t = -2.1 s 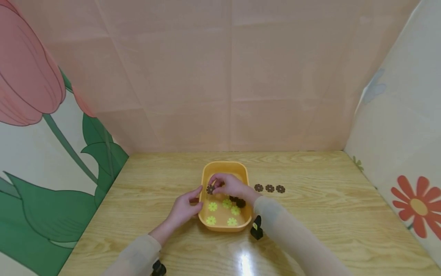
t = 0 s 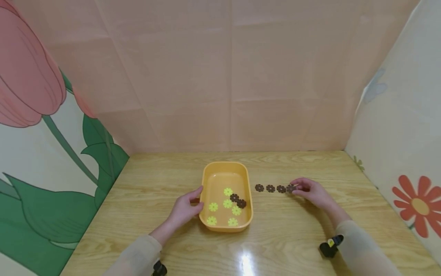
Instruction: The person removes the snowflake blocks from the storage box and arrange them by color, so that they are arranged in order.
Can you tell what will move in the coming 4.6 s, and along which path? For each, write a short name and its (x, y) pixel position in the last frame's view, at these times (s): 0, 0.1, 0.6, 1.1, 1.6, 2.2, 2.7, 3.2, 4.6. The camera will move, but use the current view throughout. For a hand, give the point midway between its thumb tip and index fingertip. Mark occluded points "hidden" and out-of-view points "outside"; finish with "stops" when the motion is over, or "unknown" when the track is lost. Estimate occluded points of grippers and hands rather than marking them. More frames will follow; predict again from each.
brown snowflake block: (234, 198) (234, 198) (234, 198) (234, 198) (234, 198) (234, 198) (234, 198) (234, 198) (224, 201)
brown snowflake block: (241, 203) (241, 203) (241, 203) (241, 203) (241, 203) (241, 203) (241, 203) (241, 203) (231, 207)
right hand: (300, 188) (301, 187) (301, 188) (301, 189) (302, 187) (270, 185) (242, 194) (239, 198) (231, 202)

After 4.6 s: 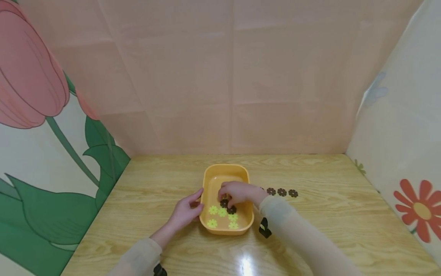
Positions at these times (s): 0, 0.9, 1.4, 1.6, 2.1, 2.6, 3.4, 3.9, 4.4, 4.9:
brown snowflake block: (224, 203) (222, 204) (220, 202) (218, 198) (226, 189) (253, 184) (293, 192) (303, 194) stops
right hand: (231, 205) (229, 205) (227, 201) (226, 197) (234, 187) (262, 182) (303, 190) (312, 191) stops

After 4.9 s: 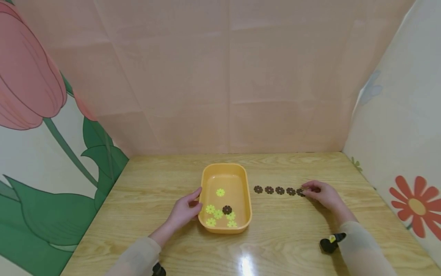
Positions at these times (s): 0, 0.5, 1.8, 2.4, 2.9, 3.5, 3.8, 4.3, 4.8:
right hand: (311, 189) (310, 192) (298, 186) (248, 195) (234, 204) (233, 209) (233, 210) (230, 211) (228, 209)

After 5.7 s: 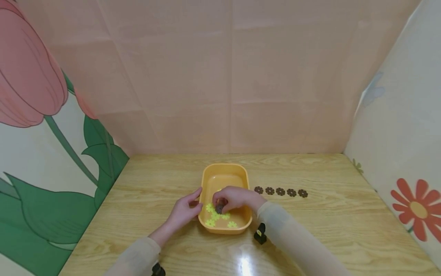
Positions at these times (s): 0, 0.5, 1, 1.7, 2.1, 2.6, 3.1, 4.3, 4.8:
brown snowflake block: (220, 208) (217, 201) (231, 189) (280, 183) (301, 188) (313, 192) stops
right hand: (226, 211) (224, 203) (239, 190) (287, 183) (309, 188) (322, 192) (324, 193) (324, 192) (310, 184)

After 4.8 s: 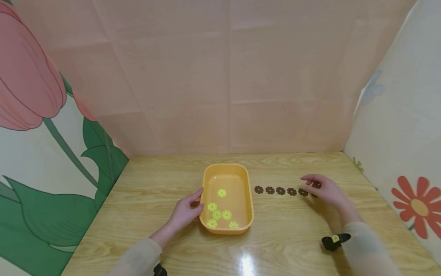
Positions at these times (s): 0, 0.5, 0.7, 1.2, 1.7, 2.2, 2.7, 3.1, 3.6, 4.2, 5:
yellow snowflake block: (222, 192) (222, 192) (222, 192) (222, 192) (222, 192) (222, 192) (221, 193) (222, 193) (219, 193) (225, 182) (266, 197)
right hand: (310, 183) (260, 186) (247, 186) (238, 187) (227, 186) (227, 190) (229, 193) (229, 194) (227, 193) (233, 182) (275, 198)

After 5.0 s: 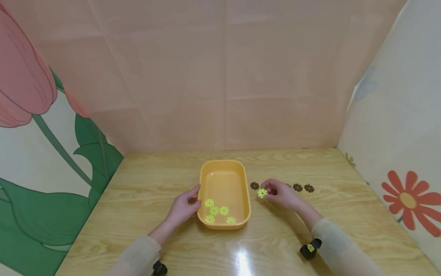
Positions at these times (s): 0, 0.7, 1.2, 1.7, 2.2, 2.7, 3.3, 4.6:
yellow snowflake block: (262, 192) (259, 199) (258, 200) (258, 200) (258, 200) (257, 202) (257, 203) hidden
right hand: (271, 193) (267, 200) (265, 201) (266, 199) (266, 200) (266, 202) (254, 185) (219, 210)

